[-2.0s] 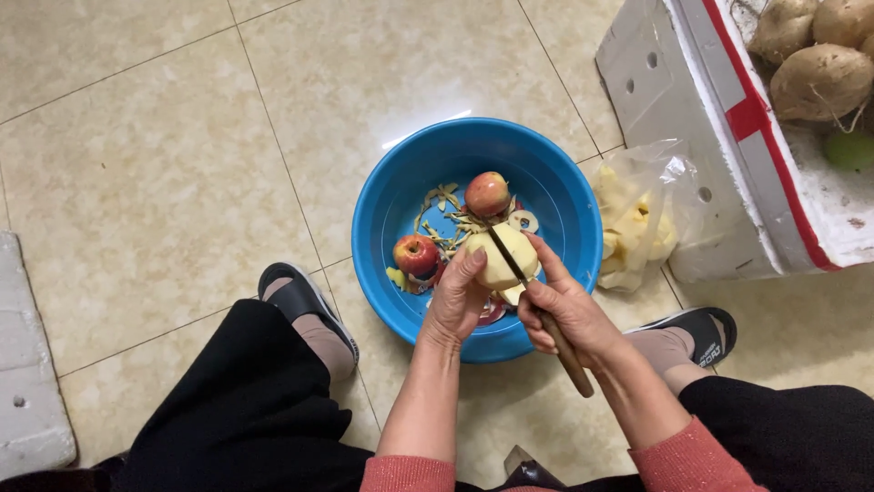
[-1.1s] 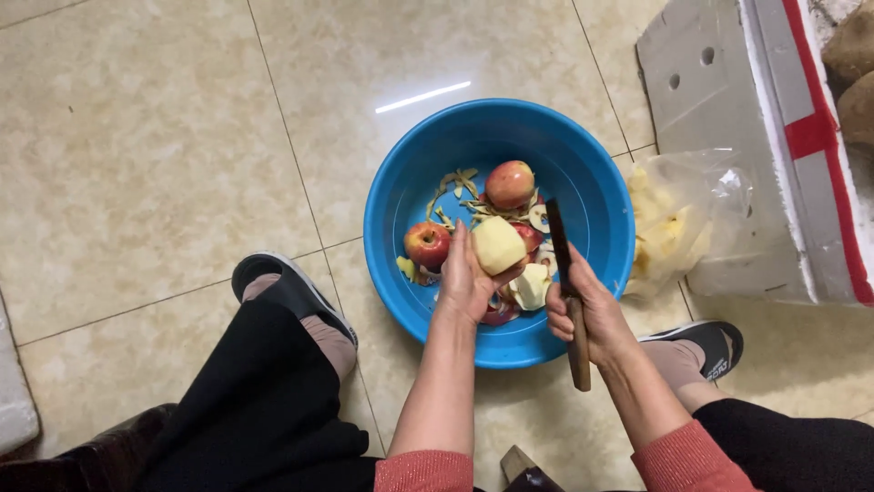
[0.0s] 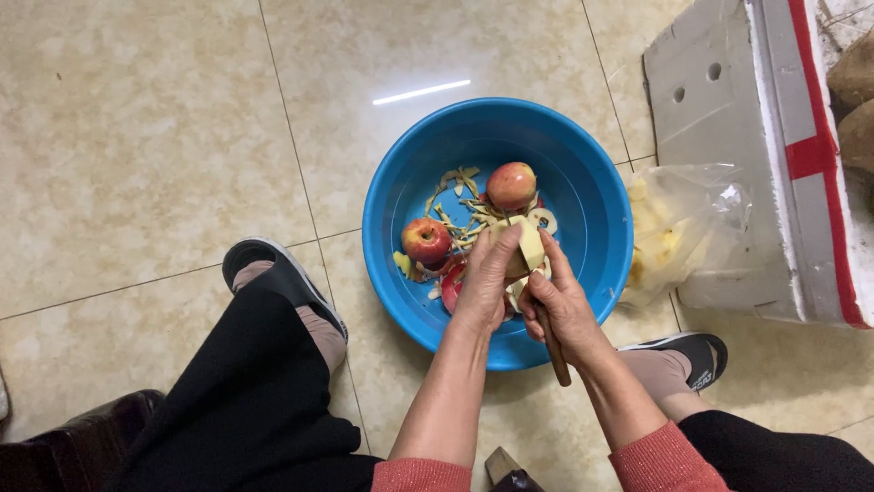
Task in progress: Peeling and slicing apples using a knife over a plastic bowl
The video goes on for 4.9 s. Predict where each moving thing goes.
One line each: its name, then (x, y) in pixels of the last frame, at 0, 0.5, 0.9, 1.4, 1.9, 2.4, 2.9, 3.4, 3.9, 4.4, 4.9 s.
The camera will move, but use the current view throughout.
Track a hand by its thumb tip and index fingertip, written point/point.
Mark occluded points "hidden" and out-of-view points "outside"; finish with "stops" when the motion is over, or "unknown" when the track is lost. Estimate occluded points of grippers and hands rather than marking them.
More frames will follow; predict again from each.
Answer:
wooden-handled knife: (538, 298) (535, 301) (553, 297) (556, 303) (559, 305) (548, 307) (548, 296) (545, 292) (561, 296) (567, 280) (579, 280)
peeled apple wedge: (503, 246) (506, 249) (507, 261) (477, 256) (489, 254) (502, 251) (511, 252) (512, 258) (520, 255) (524, 240) (540, 235)
peeled apple wedge: (530, 245) (534, 247) (535, 258) (537, 271) (538, 283) (542, 290) stops
left hand: (519, 226)/(515, 224) (530, 228)/(521, 224) (498, 233)/(508, 236) (460, 234)/(474, 239) (479, 232)/(494, 228) (492, 231)/(503, 232) (498, 241)/(515, 233) (505, 229)/(523, 219) (511, 232)/(531, 214) (544, 252)/(544, 210) (550, 244)/(553, 213)
right hand: (535, 272)/(543, 231) (532, 276)/(557, 232) (566, 258)/(543, 285) (558, 268)/(552, 258) (557, 273)/(562, 256) (511, 318)/(523, 250) (515, 306)/(518, 253) (531, 295)/(525, 252) (549, 284)/(544, 247) (549, 282)/(567, 225) (564, 270)/(573, 225)

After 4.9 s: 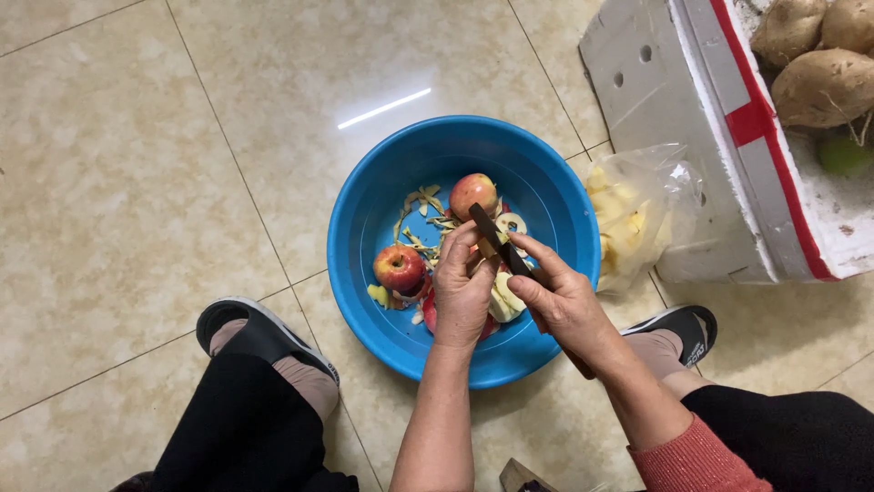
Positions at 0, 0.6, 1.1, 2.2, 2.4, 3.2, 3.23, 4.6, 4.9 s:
wooden-handled knife: (530, 287) (532, 289) (528, 286) (568, 254) (574, 264) (805, 218) (805, 217) (689, 195) (651, 213)
clear plastic bag of apple slices: (639, 213) (639, 213) (639, 213) (639, 213) (639, 213) (627, 236) (627, 239) (631, 208) (629, 218)
peeled apple wedge: (486, 249) (496, 249) (490, 251) (486, 255) (507, 252) (759, 204) (759, 204) hidden hidden
left hand: (498, 255)/(494, 225) (515, 261)/(494, 235) (509, 266)/(486, 239) (496, 268)/(474, 231) (511, 266)/(490, 228) (614, 225)/(611, 191) (611, 217)/(609, 197) (567, 267)/(567, 263) (554, 295)/(562, 268)
right hand: (512, 280)/(516, 233) (521, 272)/(519, 229) (523, 268)/(515, 237) (556, 225)/(549, 198) (555, 236)/(566, 191) (755, 223)/outside (756, 222)/outside (662, 202)/(699, 141) (626, 221)/(644, 153)

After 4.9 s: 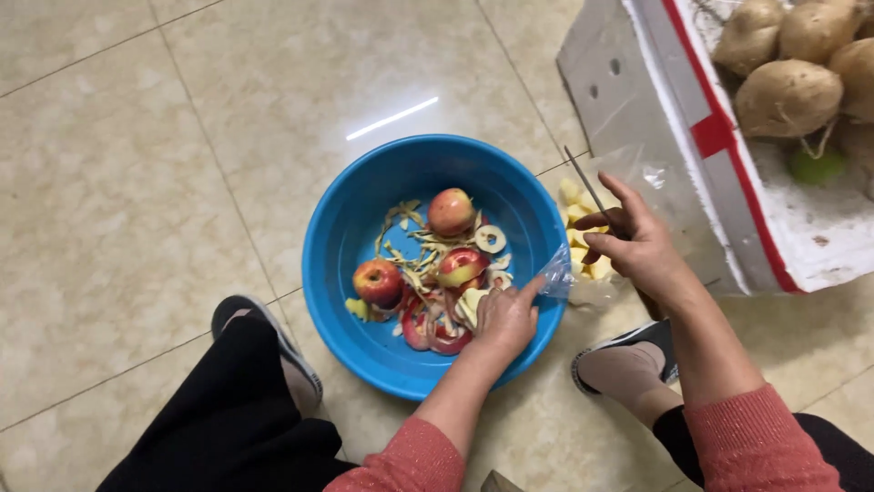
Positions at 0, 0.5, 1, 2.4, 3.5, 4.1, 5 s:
wooden-handled knife: (613, 231) (630, 269) (634, 296) (630, 214) (613, 266) (577, 197) (518, 349)
clear plastic bag of apple slices: (597, 235) (604, 253) (604, 253) (579, 262) (577, 288) (561, 267) (584, 272)
peeled apple wedge: hidden hidden (467, 300) (551, 370) (584, 330) (578, 373) (449, 302)
left hand: (533, 310)/(541, 283) (484, 303)/(491, 296) (469, 309)/(458, 296) (544, 387)/(552, 354) (584, 347)/(573, 321) (580, 384)/(572, 363) (438, 293)/(438, 280)
right hand: (588, 240)/(605, 170) (602, 271)/(627, 198) (612, 291)/(636, 231) (625, 214)/(611, 180) (586, 270)/(572, 229) (565, 195)/(541, 176) (524, 336)/(515, 283)

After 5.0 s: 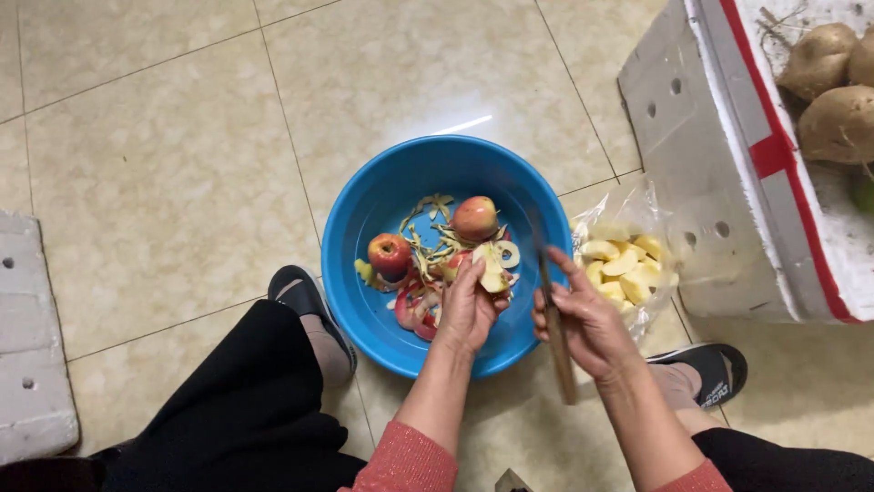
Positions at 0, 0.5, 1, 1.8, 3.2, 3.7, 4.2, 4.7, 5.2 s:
wooden-handled knife: (552, 309) (510, 313) (502, 296) (502, 289) (517, 280) (519, 278) (540, 275) (667, 285) (580, 309)
peeled apple wedge: (490, 268) (472, 262) (470, 255) (474, 256) (496, 241) (491, 245) (507, 259) (627, 280) hidden
peeled apple wedge: (494, 280) (494, 280) (494, 280) (494, 280) (494, 280) (494, 280) (494, 280) (494, 280) (448, 252)
left hand: (481, 258)/(482, 248) (462, 243)/(464, 249) (460, 236)/(470, 247) (466, 234)/(487, 227) (506, 254)/(487, 220) (501, 262)/(485, 230) (505, 280)/(495, 242) (469, 303)/(461, 301) (467, 281)/(461, 266)
right hand: (558, 296)/(554, 250) (480, 323)/(484, 264) (472, 307)/(472, 262) (493, 286)/(488, 249) (506, 267)/(518, 226) (512, 256)/(515, 236) (514, 254)/(544, 218) (638, 273)/(685, 232) (548, 283)/(580, 227)

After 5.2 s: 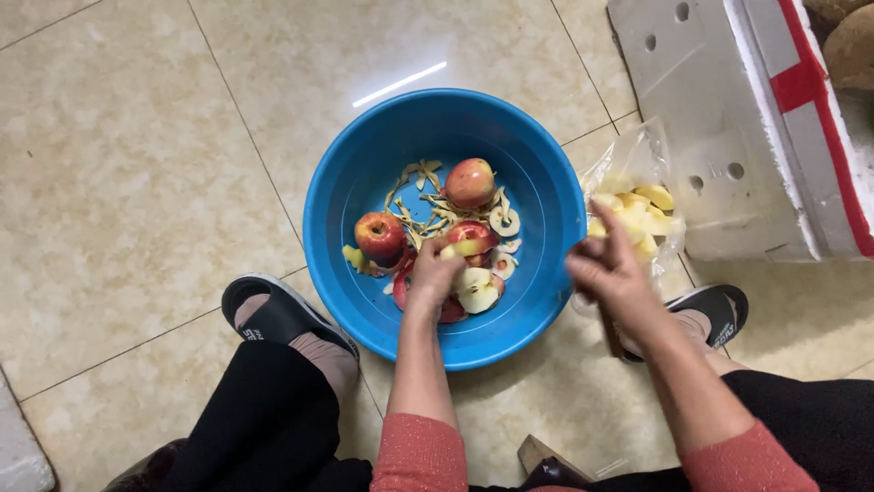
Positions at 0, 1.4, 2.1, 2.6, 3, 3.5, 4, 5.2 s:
wooden-handled knife: (601, 290) (508, 289) (501, 277) (491, 280) (496, 279) (497, 272) (502, 274) (480, 339)
peeled apple wedge: (457, 250) (471, 244) (464, 247) (463, 249) (464, 251) (464, 257) (464, 267) (631, 217)
left hand: (464, 261)/(454, 244) (453, 228)/(472, 223) (450, 222)/(468, 230) (445, 221)/(466, 209) (448, 227)/(468, 206) (447, 230)/(466, 214) (457, 241)/(475, 223) (637, 231)/(633, 179)
right hand: (565, 264)/(593, 196) (477, 304)/(482, 236) (471, 289)/(473, 232) (477, 283)/(472, 243) (480, 278)/(473, 236) (471, 275)/(470, 236) (480, 269)/(477, 218) (500, 307)/(492, 325)

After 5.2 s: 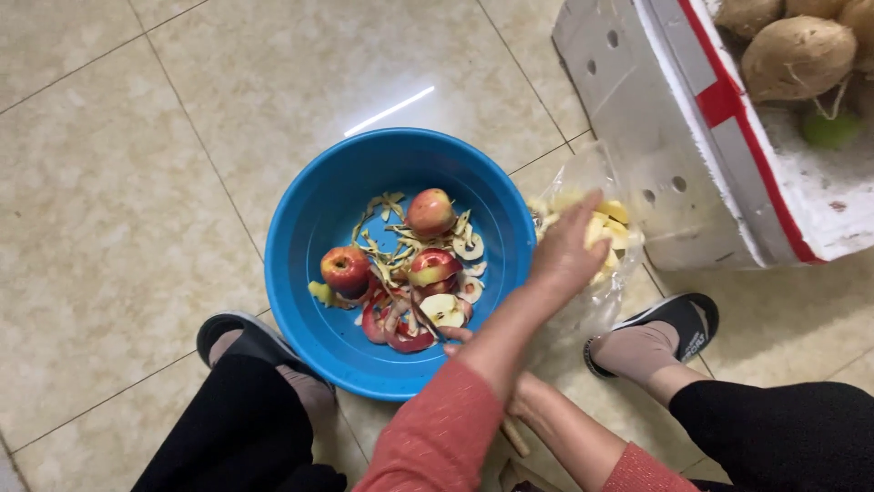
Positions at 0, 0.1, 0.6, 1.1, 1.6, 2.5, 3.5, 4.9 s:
wooden-handled knife: (459, 358) (483, 359) (520, 306) (523, 338) (503, 321) (478, 317) (489, 314) (449, 313)
peeled apple half: (444, 313) (444, 313) (451, 314) (460, 301) (455, 291) (437, 276) (362, 285) (414, 270)
left hand: (603, 246)/(596, 196) (524, 216)/(512, 179) (453, 314)/(432, 300) (447, 288)/(448, 282) (424, 268)/(452, 289) (439, 276)/(429, 258) (361, 272)/(361, 265) (419, 253)/(413, 244)
right hand: (478, 325)/(470, 344) (473, 330)/(468, 349) (527, 275)/(501, 268) (507, 318)/(501, 265) (500, 310)/(483, 276) (465, 297)/(474, 245) (476, 282)/(467, 259) (434, 285)/(440, 244)

